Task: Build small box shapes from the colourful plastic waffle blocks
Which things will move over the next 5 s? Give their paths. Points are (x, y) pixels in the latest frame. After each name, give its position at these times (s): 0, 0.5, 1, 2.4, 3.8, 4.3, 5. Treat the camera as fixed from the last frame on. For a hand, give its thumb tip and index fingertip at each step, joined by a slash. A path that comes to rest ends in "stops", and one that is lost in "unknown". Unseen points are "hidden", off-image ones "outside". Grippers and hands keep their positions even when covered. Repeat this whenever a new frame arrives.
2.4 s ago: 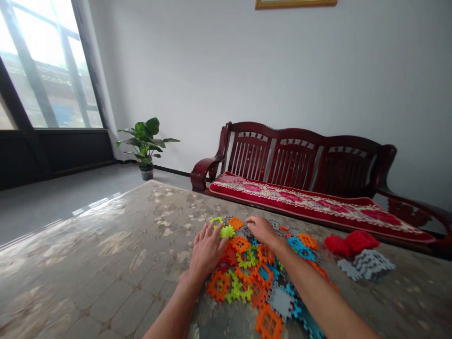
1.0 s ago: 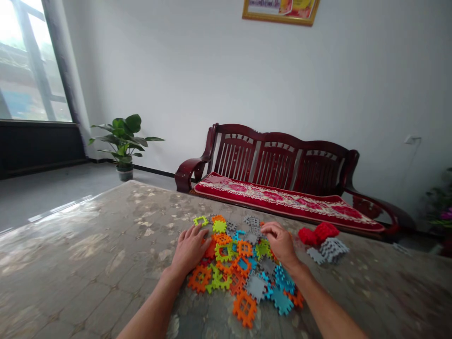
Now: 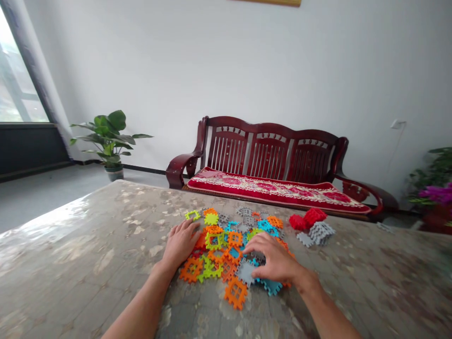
solid grey waffle block: (246, 272) (242, 263) (294, 235) (302, 240) (302, 239) stops
right hand: (254, 273)/(244, 257) (247, 266)/(241, 265) (300, 228)/(293, 226) (301, 244)/(304, 236) (303, 242)/(307, 228) stops

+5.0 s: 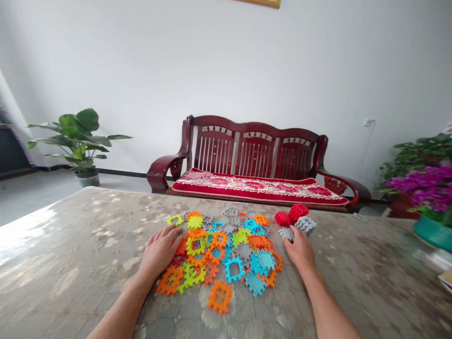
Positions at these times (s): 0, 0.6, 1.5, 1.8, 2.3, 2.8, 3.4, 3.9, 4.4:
grey open-frame waffle block: hidden hidden hidden (200, 223) (202, 224) (202, 222) (217, 216) (282, 232) (287, 238)
left hand: (178, 237)/(182, 232) (178, 237)/(182, 232) (185, 236)/(184, 223) (190, 241)/(187, 225) (190, 242)/(188, 229) (188, 241)/(188, 228) (186, 239)/(188, 229) stops
right hand: (286, 237)/(290, 226) (289, 235)/(287, 227) (206, 227)/(200, 217) (209, 225)/(199, 215) (207, 223)/(201, 224) (200, 226)/(196, 225) (215, 215)/(214, 216) (285, 228)/(282, 228) (283, 242)/(283, 238)

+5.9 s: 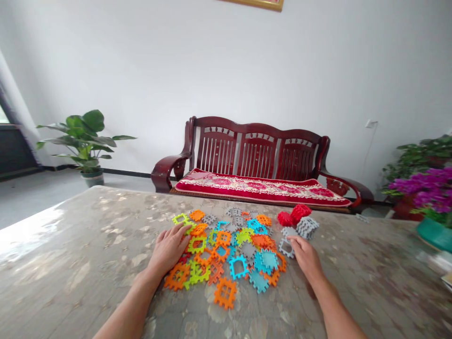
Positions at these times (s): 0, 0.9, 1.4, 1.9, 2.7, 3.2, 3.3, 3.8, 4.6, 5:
grey open-frame waffle block: (287, 247) (283, 247) (281, 248) (284, 250) (296, 255) (299, 257) (299, 253) (303, 251) (303, 250) (303, 246)
right hand: (293, 240)/(287, 239) (287, 247)/(280, 241) (291, 251)/(282, 241) (290, 253)/(280, 244) (302, 251)/(296, 241) (303, 253)/(299, 240) (297, 259)/(296, 240) (303, 254)/(306, 244) (302, 251)/(308, 241) (301, 248)/(308, 239)

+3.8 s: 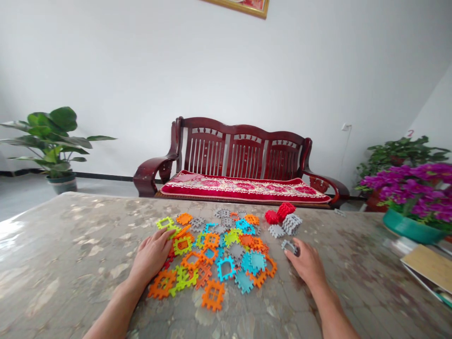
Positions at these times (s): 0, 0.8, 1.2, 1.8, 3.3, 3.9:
grey open-frame waffle block: (289, 247) (289, 246) (289, 242) (295, 218) stops
right hand: (288, 250)/(292, 240) (288, 247)/(293, 237) (287, 244)/(293, 235) (293, 219)/(300, 212) (270, 238)/(264, 236) (266, 233)/(261, 235)

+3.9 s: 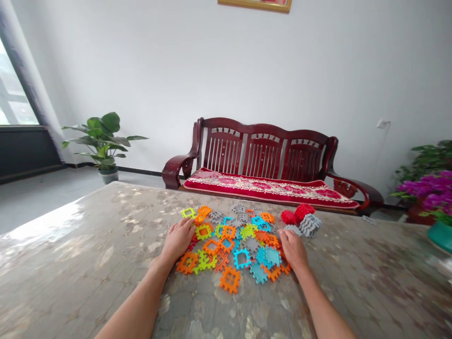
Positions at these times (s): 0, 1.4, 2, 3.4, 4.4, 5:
heap of colourful waffle blocks: (232, 244) (239, 251) (239, 254) (242, 256) stops
left hand: (193, 226)/(196, 221) (217, 213)/(219, 209) (206, 228)/(206, 218) (207, 233)/(211, 227) (214, 256)/(210, 240) (213, 252)/(211, 247)
right hand: (282, 231)/(277, 233) (281, 232)/(275, 233) (276, 235)/(274, 228) (281, 230)/(272, 232) (276, 236)/(270, 234) (275, 237)/(270, 235)

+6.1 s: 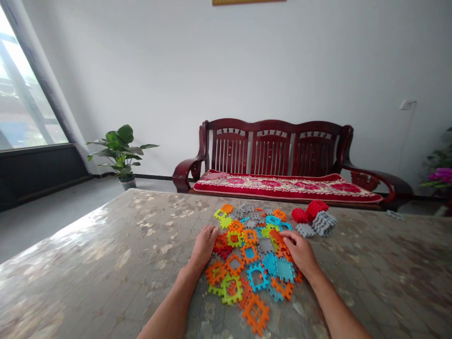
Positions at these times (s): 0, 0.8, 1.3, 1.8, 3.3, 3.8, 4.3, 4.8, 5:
red waffle block: (222, 248) (223, 246) (224, 231) (225, 225) (294, 223) (285, 229) (287, 229) (299, 216) (299, 216)
left hand: (218, 228)/(217, 239) (222, 256)/(226, 253) (219, 228)/(221, 232) (220, 222)/(221, 226) (214, 222)/(216, 219) (213, 226)/(218, 222) stops
right hand: (285, 238)/(280, 235) (285, 238)/(280, 236) (285, 238)/(279, 236) (269, 233)/(263, 229) (290, 226)/(292, 217) (290, 231)/(289, 227) (293, 233)/(292, 231) (305, 220)/(307, 220) (306, 215)/(308, 216)

